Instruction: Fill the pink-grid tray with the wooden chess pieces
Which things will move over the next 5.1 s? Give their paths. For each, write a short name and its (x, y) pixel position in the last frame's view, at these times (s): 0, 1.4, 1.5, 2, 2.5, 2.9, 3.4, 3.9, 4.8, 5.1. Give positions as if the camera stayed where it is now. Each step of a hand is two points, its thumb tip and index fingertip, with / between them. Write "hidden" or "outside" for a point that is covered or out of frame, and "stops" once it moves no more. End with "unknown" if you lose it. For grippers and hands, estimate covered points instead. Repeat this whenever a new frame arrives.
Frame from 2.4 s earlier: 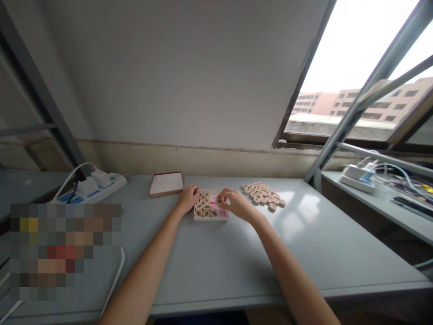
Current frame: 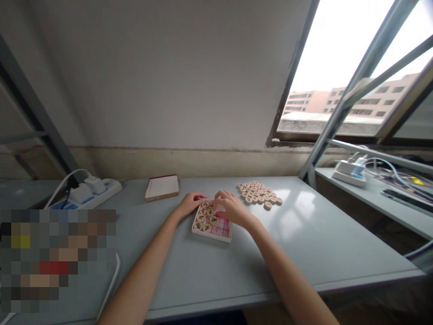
round wooden chess piece: (212, 204) (208, 212) (208, 215) (225, 194) (238, 189) hidden hidden hidden hidden hidden
round wooden chess piece: hidden hidden hidden (213, 221) (213, 221) (209, 220) (227, 199) (237, 192) hidden hidden
round wooden chess piece: hidden hidden hidden hidden hidden hidden (204, 226) (204, 226) (202, 222) (241, 195)
left hand: (206, 201)/(209, 200) (205, 200)/(207, 199) (204, 200)/(207, 199) (205, 199)/(207, 200) (204, 200)/(207, 200) (204, 199)/(206, 199) (205, 200)/(207, 199) (204, 199)/(207, 200) (201, 198)/(204, 198) (199, 196)/(203, 198)
right hand: (217, 211)/(210, 204) (213, 215)/(207, 212) (216, 214)/(207, 213) (227, 198)/(227, 194) (238, 194)/(237, 185) (218, 225)/(208, 219) (227, 203)/(222, 198) (237, 194)/(233, 189) (207, 227)/(200, 219) (236, 198)/(236, 193)

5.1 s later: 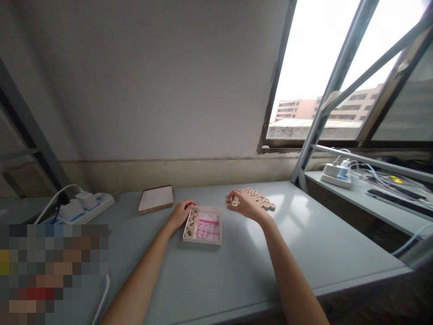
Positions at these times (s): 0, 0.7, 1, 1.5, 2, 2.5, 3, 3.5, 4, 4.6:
white square tray: (204, 227) (204, 229) (203, 240) stops
round wooden chess piece: (194, 212) (194, 212) (200, 218) (214, 198) (223, 198) hidden hidden hidden hidden hidden
round wooden chess piece: (193, 219) (193, 219) (193, 219) (193, 219) (193, 219) (194, 222) (224, 199) hidden hidden hidden
round wooden chess piece: (191, 227) (191, 227) (191, 227) (191, 227) (191, 227) (191, 227) (191, 227) (190, 232) (228, 202) hidden
left hand: (193, 205)/(197, 207) (195, 207)/(199, 208) (198, 213)/(202, 211) stops
right hand: (229, 206)/(229, 200) (226, 208)/(224, 203) (202, 224)/(199, 216) (212, 202)/(213, 198) (223, 200)/(219, 194) (199, 228)/(197, 220) (226, 200)/(223, 196) (196, 237)/(192, 228) (231, 207)/(228, 200) (193, 248)/(187, 237)

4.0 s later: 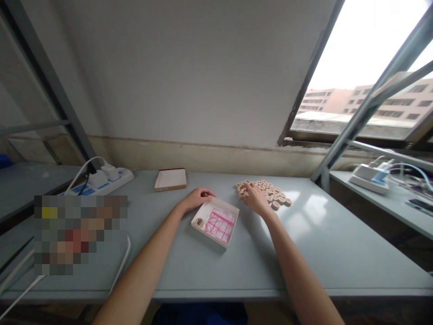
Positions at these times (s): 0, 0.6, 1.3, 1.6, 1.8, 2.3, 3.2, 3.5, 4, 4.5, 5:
white square tray: (215, 223) (215, 224) (215, 223) (215, 223) (215, 222) (214, 219) (211, 216) (210, 216) (202, 204) stops
folded pink-grid sheet: (219, 224) (219, 224) (219, 224) (219, 224) (219, 224) (219, 224) (214, 217) (215, 219) (242, 206) (242, 234) (243, 238)
round wooden chess piece: (200, 221) (201, 221) (249, 194) (250, 197) (250, 196) hidden hidden hidden hidden hidden hidden
left hand: (211, 200)/(215, 199) (212, 199)/(215, 199) (210, 199)/(214, 199) (210, 199)/(214, 199) (210, 199)/(214, 199) (208, 197)/(211, 196) (204, 194)/(208, 192) (204, 194)/(208, 192) (195, 189)/(198, 185) (193, 183)/(197, 183) (194, 183)/(198, 185)
right hand: (244, 197)/(241, 190) (205, 229)/(200, 219) (247, 199)/(245, 193) (244, 201)/(242, 197) (244, 201)/(242, 197) (228, 199)/(225, 196) (219, 215)/(211, 206) (219, 215)/(214, 214) (241, 202)/(239, 197) (234, 226)/(223, 210) (233, 225)/(232, 222)

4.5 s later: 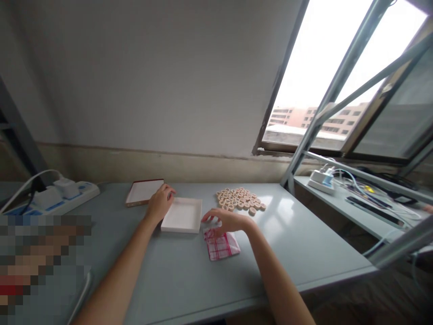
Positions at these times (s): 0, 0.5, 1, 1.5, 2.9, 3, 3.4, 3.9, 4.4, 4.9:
white square tray: (183, 216) (181, 216) (178, 222) (178, 222) (184, 217) (183, 218) (189, 221) (193, 226) (199, 239) (200, 238)
folded pink-grid sheet: (222, 245) (222, 248) (193, 225) (184, 210) (198, 237) stops
round wooden chess piece: hidden hidden hidden hidden hidden hidden (230, 207) (226, 208) (199, 221) (190, 220)
left hand: (172, 194)/(176, 194) (173, 195)/(177, 196) (190, 198)/(187, 209) (187, 204)/(183, 202) (176, 204)/(182, 194) (174, 203)/(183, 196) (179, 205)/(182, 202) (186, 208)/(188, 207) (195, 211)/(196, 213) (197, 219)/(198, 214)
right hand: (214, 237)/(203, 221) (213, 237)/(212, 233) (198, 209)/(201, 209) (198, 212)/(196, 203) (227, 208)/(228, 203) (230, 211)/(230, 205) (226, 209)/(225, 207) (223, 210)/(224, 206) (198, 224)/(197, 216) (221, 204)/(219, 199)

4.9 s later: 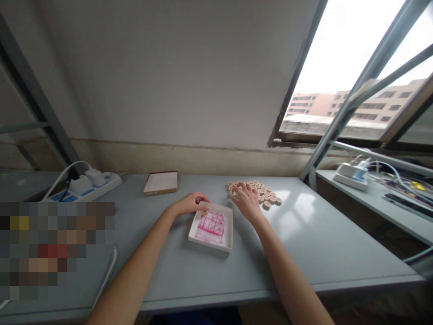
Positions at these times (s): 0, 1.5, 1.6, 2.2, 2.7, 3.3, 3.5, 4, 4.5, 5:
white square tray: (212, 227) (212, 228) (212, 227) (212, 227) (210, 217) (210, 218) (210, 218) (207, 216) (207, 214) (205, 211)
round wooden chess piece: (233, 193) (209, 209) (209, 209) (204, 203) stops
round wooden chess piece: hidden hidden hidden (235, 191) (232, 193) (213, 203) (213, 203) (206, 201) stops
round wooden chess piece: hidden hidden hidden hidden hidden hidden hidden (229, 183) (223, 185) (213, 197)
left hand: (209, 209)/(210, 204) (209, 205)/(211, 204) (209, 205)/(211, 204) (211, 211)/(210, 205) (206, 207)/(203, 201) (205, 206)/(204, 200) (205, 206)/(204, 200) (200, 196)/(200, 198) (196, 197)/(193, 199) (196, 195)/(194, 196)
right hand: (234, 196)/(232, 191) (213, 212)/(211, 204) (212, 213)/(212, 207) (234, 194)/(232, 188) (229, 193)/(230, 193) (217, 202)/(216, 198) (220, 204)/(217, 205) (234, 181)/(230, 173) (222, 187)/(222, 185) (214, 201)/(215, 194)

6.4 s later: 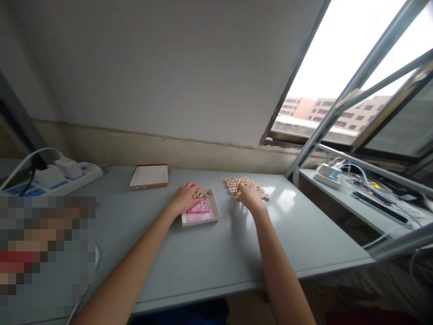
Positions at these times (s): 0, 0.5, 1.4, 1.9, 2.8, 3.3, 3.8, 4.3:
round wooden chess piece: (237, 196) (231, 196) (186, 207) (186, 203) hidden hidden hidden hidden
round wooden chess piece: hidden hidden hidden (220, 185) (199, 201) hidden hidden hidden
round wooden chess piece: hidden hidden hidden hidden hidden (229, 185) (229, 189) (209, 197)
left hand: (202, 199)/(201, 190) (201, 198)/(200, 190) (190, 189)/(193, 180) (193, 191)/(196, 182) (195, 198)/(201, 192) (195, 196)/(198, 189) stops
right hand: (237, 197)/(239, 191) (232, 200)/(230, 196) (189, 210)/(187, 202) (218, 186)/(219, 180) (198, 207)/(199, 199) (226, 187)/(222, 186) (227, 194)/(229, 190) (206, 208)/(203, 200)

